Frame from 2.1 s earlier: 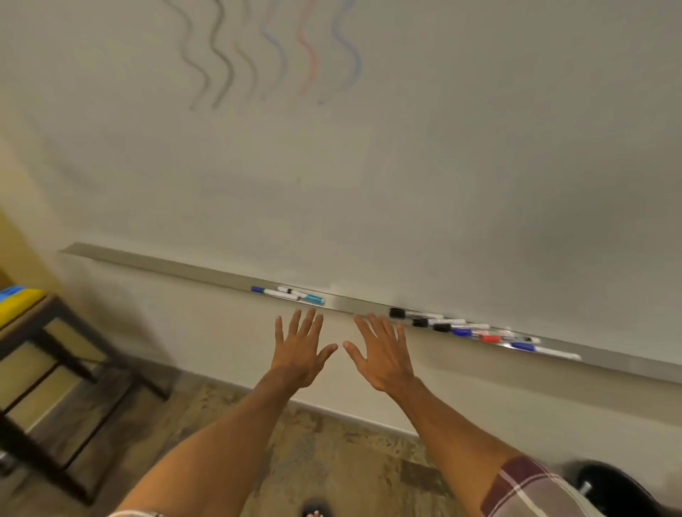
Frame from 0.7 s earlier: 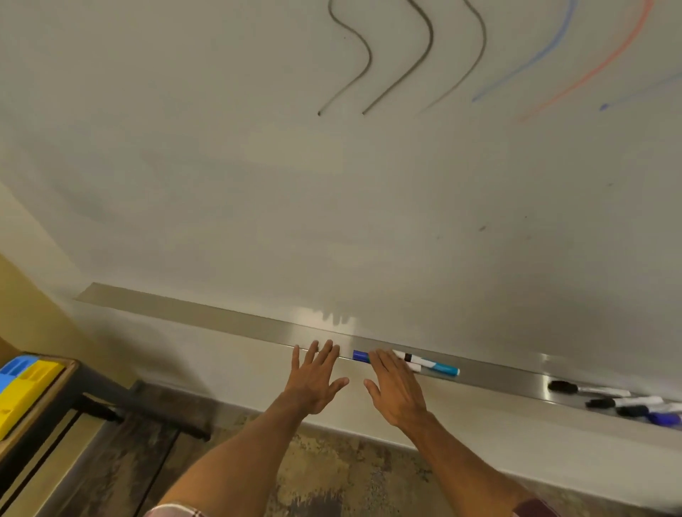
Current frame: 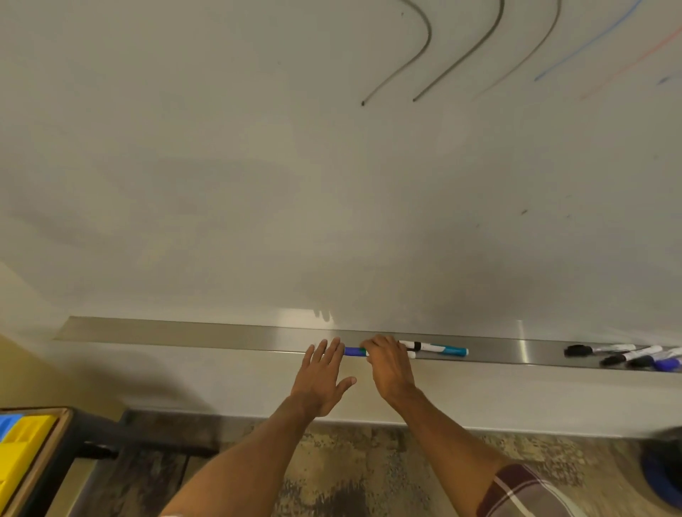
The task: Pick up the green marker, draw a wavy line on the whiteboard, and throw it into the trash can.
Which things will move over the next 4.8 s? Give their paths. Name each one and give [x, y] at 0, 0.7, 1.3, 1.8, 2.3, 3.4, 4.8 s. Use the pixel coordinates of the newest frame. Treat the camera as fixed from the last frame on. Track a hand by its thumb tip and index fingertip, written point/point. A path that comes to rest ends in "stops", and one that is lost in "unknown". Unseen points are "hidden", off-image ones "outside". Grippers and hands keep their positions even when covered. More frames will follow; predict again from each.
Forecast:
green marker with white barrel: [380, 353] [377, 331] [400, 330] [376, 226] outside [377, 38] [368, 243]
blue marker cap: [355, 352] [342, 327] [344, 323] [328, 216] outside outside [325, 231]
left hand: [356, 372]/[342, 339] [331, 329]/[338, 318] [343, 328]/[336, 320] [333, 222]/[326, 173] outside outside [316, 237]/[327, 189]
right hand: [366, 358]/[361, 339] [339, 331]/[342, 321] [360, 332]/[362, 304] [374, 236]/[368, 208] outside outside [352, 253]/[353, 231]

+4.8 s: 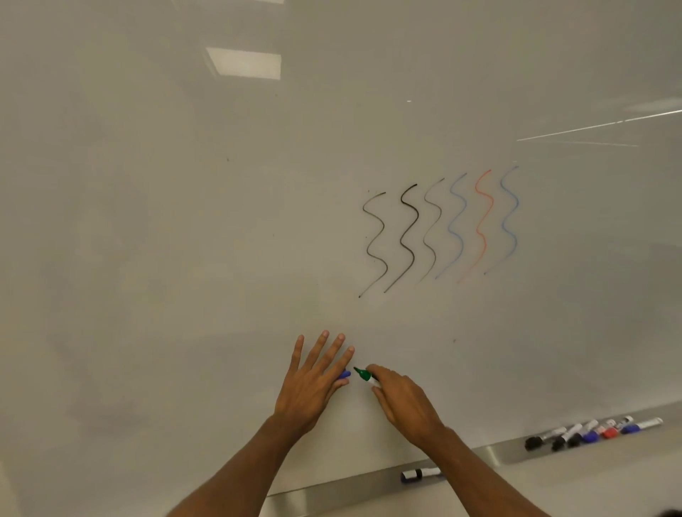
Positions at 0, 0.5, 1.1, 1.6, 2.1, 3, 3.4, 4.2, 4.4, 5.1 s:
green marker with white barrel: [371, 379] [429, 412] [579, 478] outside outside outside outside hidden hidden hidden
blue marker cap: [344, 375] [395, 407] [549, 467] outside outside outside outside hidden hidden hidden
left hand: [343, 379]/[344, 346] [394, 413]/[400, 380] [543, 467]/[540, 459] outside outside outside outside outside outside outside
right hand: [372, 384]/[367, 371] [414, 415]/[403, 397] [571, 479]/[557, 464] outside outside outside outside outside outside outside

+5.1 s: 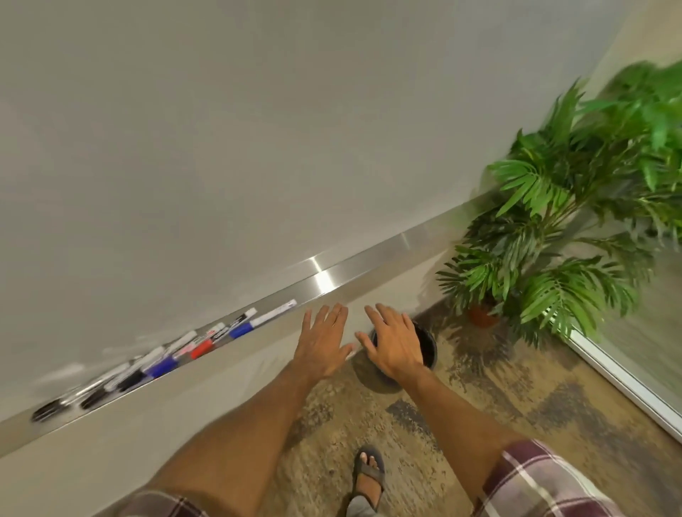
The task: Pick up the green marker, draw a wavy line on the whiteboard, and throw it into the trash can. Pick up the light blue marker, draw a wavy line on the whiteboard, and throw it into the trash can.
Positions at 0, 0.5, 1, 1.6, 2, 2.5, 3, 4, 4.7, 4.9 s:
left hand: [355, 339]/[344, 302] [184, 401]/[157, 356] outside outside outside outside outside outside unknown
right hand: [359, 330]/[368, 305] [163, 416]/[190, 355] outside outside outside outside outside outside unknown

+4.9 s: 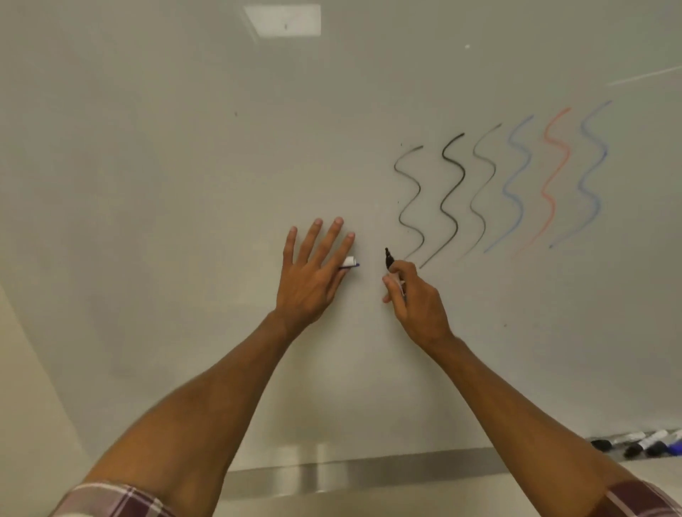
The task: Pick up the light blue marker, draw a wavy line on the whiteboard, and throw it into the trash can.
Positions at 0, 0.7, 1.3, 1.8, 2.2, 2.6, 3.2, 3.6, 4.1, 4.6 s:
light blue marker: [397, 275] [400, 194] [399, 248] [387, 300] [393, 329] [432, 371] [568, 456] outside outside outside
white marker cap: [350, 262] [326, 183] [326, 185] [322, 205] [339, 291] [380, 363] [509, 428] [657, 514] outside outside
left hand: [347, 263]/[346, 232] [322, 185]/[320, 148] [324, 186]/[320, 149] [320, 209]/[315, 173] [334, 294]/[335, 261] [375, 367]/[378, 336] [500, 445]/[508, 405] outside/[651, 505] outside outside
right hand: [388, 278]/[389, 271] [385, 173]/[390, 157] [384, 226]/[386, 227] [371, 287]/[377, 281] [377, 325]/[376, 314] [426, 385]/[422, 376] [570, 464]/[561, 446] outside outside outside

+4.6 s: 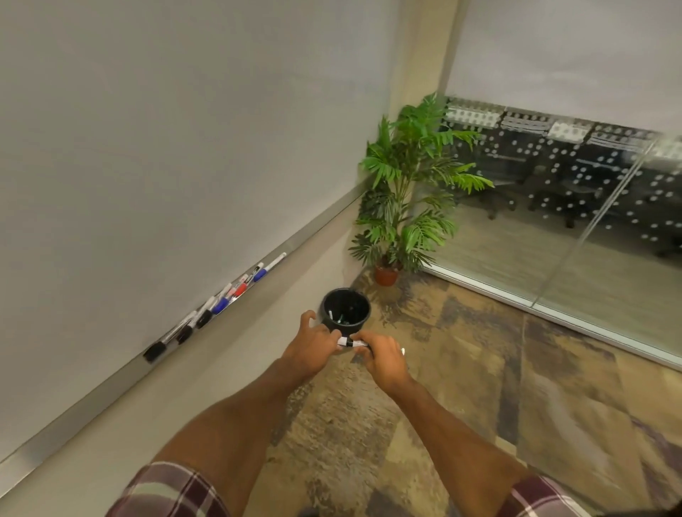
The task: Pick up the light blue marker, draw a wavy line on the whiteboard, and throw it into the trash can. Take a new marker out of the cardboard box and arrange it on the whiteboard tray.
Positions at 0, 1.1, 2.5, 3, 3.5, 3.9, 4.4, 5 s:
light blue marker: [368, 345] [370, 242] [352, 256] hidden hidden hidden hidden hidden
white marker cap: [342, 341] [355, 245] hidden hidden hidden hidden hidden hidden
left hand: [341, 349]/[335, 341] [361, 248]/[350, 232] [349, 253]/[340, 244] [346, 239]/[336, 226] [324, 239]/[303, 228] [288, 269]/[261, 258] [228, 359]/[168, 376] outside
right hand: [348, 342]/[347, 342] [367, 245]/[363, 240] [361, 253]/[354, 248] [345, 232]/[344, 226] [320, 235]/[317, 223] [295, 255]/[276, 251] [226, 357]/[182, 356] outside

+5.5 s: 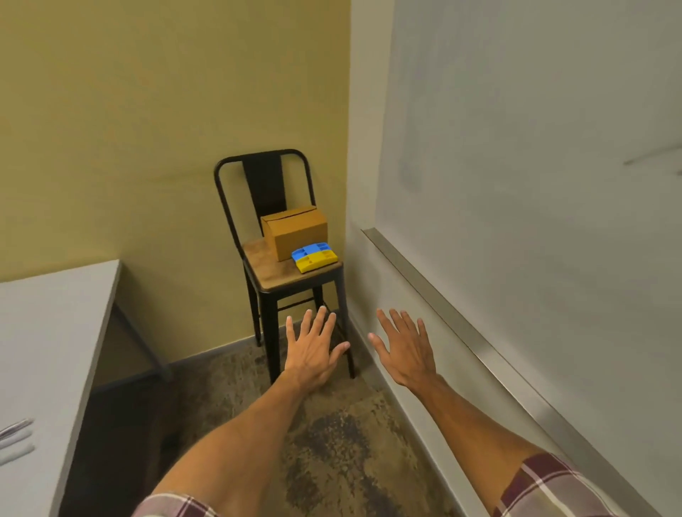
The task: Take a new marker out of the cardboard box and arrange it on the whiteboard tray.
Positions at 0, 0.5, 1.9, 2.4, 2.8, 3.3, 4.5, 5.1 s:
left hand: [346, 338]/[332, 310] [318, 268]/[301, 256] [283, 217]/[267, 210] [279, 203]/[264, 200] [274, 193]/[259, 194] [281, 209]/[264, 202] [286, 211]/[274, 198] [253, 234]/[247, 224]
right hand: [373, 332]/[381, 307] [341, 263]/[344, 244] [302, 211]/[306, 202] [303, 205]/[309, 196] [312, 200]/[312, 203] [310, 220]/[305, 209] [306, 215]/[297, 207] [326, 213]/[323, 207]

